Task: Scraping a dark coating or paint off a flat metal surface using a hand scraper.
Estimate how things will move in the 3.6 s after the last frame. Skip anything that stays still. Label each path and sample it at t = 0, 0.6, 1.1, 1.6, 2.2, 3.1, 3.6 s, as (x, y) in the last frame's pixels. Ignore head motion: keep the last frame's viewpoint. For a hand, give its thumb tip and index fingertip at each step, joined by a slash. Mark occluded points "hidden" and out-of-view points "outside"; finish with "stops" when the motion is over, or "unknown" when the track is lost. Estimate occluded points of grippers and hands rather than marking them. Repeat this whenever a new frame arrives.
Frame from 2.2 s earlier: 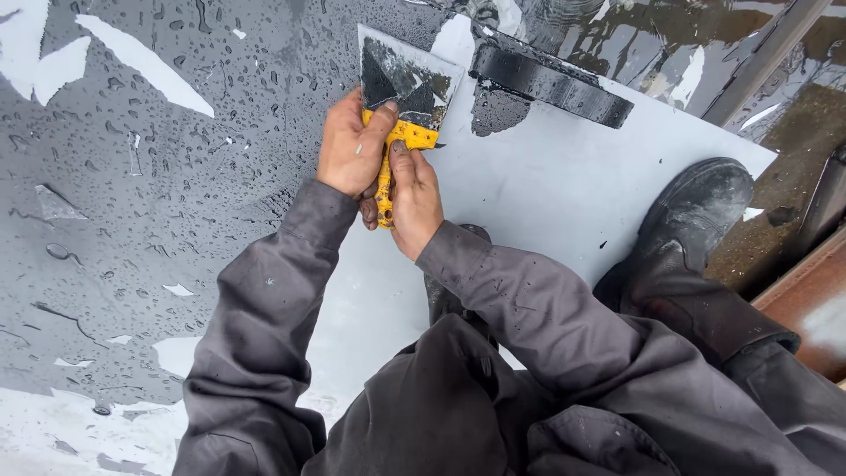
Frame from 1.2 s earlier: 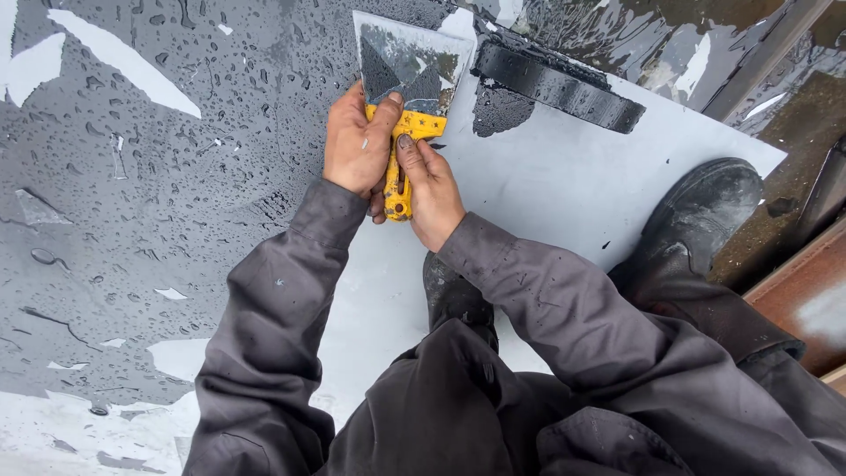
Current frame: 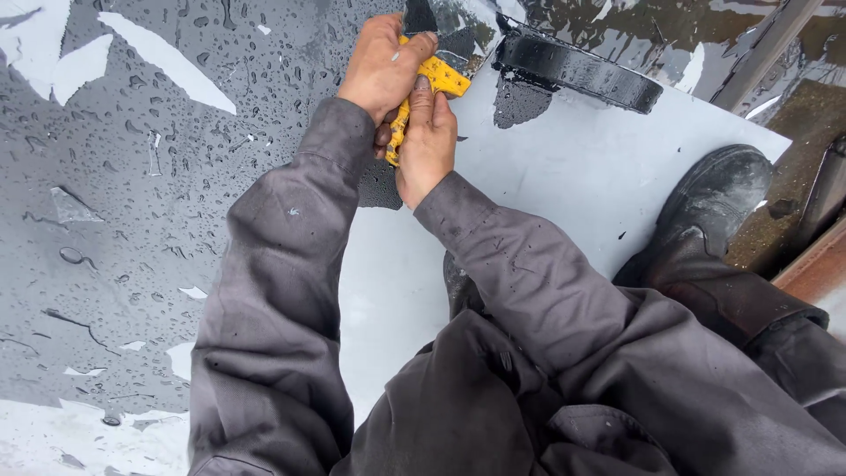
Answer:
yellow-handled metal scraper: (434, 66) (422, 136) (473, 184) (449, 170) (426, 166) (419, 119) (460, 213)
left hand: (436, 34)/(433, 23) (397, 127)/(412, 140) (456, 192)/(454, 199) (435, 173)/(431, 185) (423, 169)/(456, 174) (417, 120)/(439, 132) (458, 223)/(483, 233)
right hand: (427, 76)/(407, 87) (430, 168)/(421, 170) (490, 216)/(477, 223) (461, 193)/(453, 207) (442, 193)/(432, 205) (436, 146)/(431, 156) (478, 244)/(474, 254)

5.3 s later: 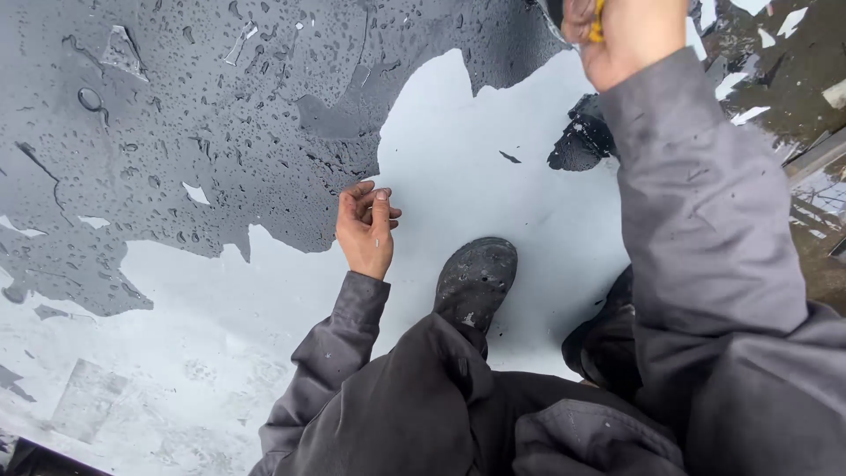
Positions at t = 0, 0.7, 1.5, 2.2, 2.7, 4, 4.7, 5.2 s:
yellow-handled metal scraper: (588, 19) (518, 127) (566, 138) (568, 25) (529, 171) (428, 187) (452, 212) (372, 176)
left hand: (379, 195)/(372, 186) (505, 163)/(501, 149) (533, 133)/(545, 140) outside/(551, 3) (514, 137)/(508, 156) (409, 188)/(416, 190) (414, 259)/(440, 258) (382, 289)/(406, 273)
right hand: outside/(611, 14) (509, 146)/(496, 157) (560, 156)/(541, 165) (578, 23)/(558, 46) (516, 192)/(500, 200) (431, 212)/(432, 220) (460, 231)/(461, 244) (374, 187)/(377, 199)

